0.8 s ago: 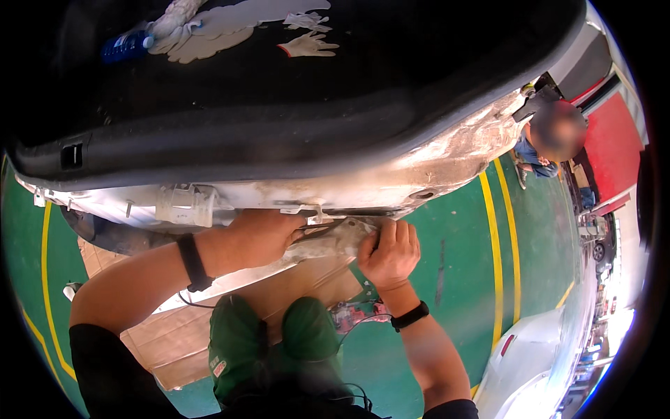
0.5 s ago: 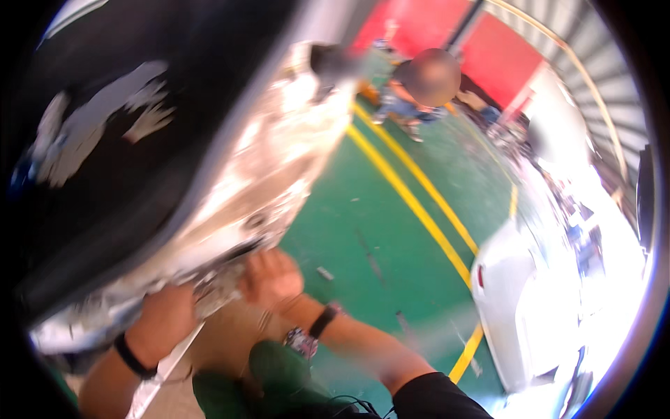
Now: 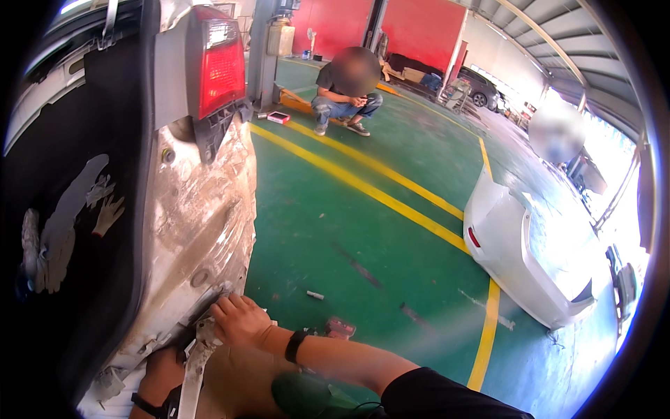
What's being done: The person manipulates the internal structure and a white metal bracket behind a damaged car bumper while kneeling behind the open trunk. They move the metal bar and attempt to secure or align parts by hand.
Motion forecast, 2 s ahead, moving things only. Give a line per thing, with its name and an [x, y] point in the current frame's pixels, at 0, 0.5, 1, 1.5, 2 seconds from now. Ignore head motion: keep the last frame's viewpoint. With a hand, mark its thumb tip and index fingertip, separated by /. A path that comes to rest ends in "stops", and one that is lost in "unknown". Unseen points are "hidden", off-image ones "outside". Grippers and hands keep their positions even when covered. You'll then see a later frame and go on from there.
left hand: [183, 354]/[178, 356] [180, 357]/[175, 350] [184, 362]/[179, 356] [190, 351]/[186, 345] [194, 349]/[192, 352]
right hand: [219, 324]/[219, 311] [229, 318]/[230, 307] [231, 312]/[229, 306] stops

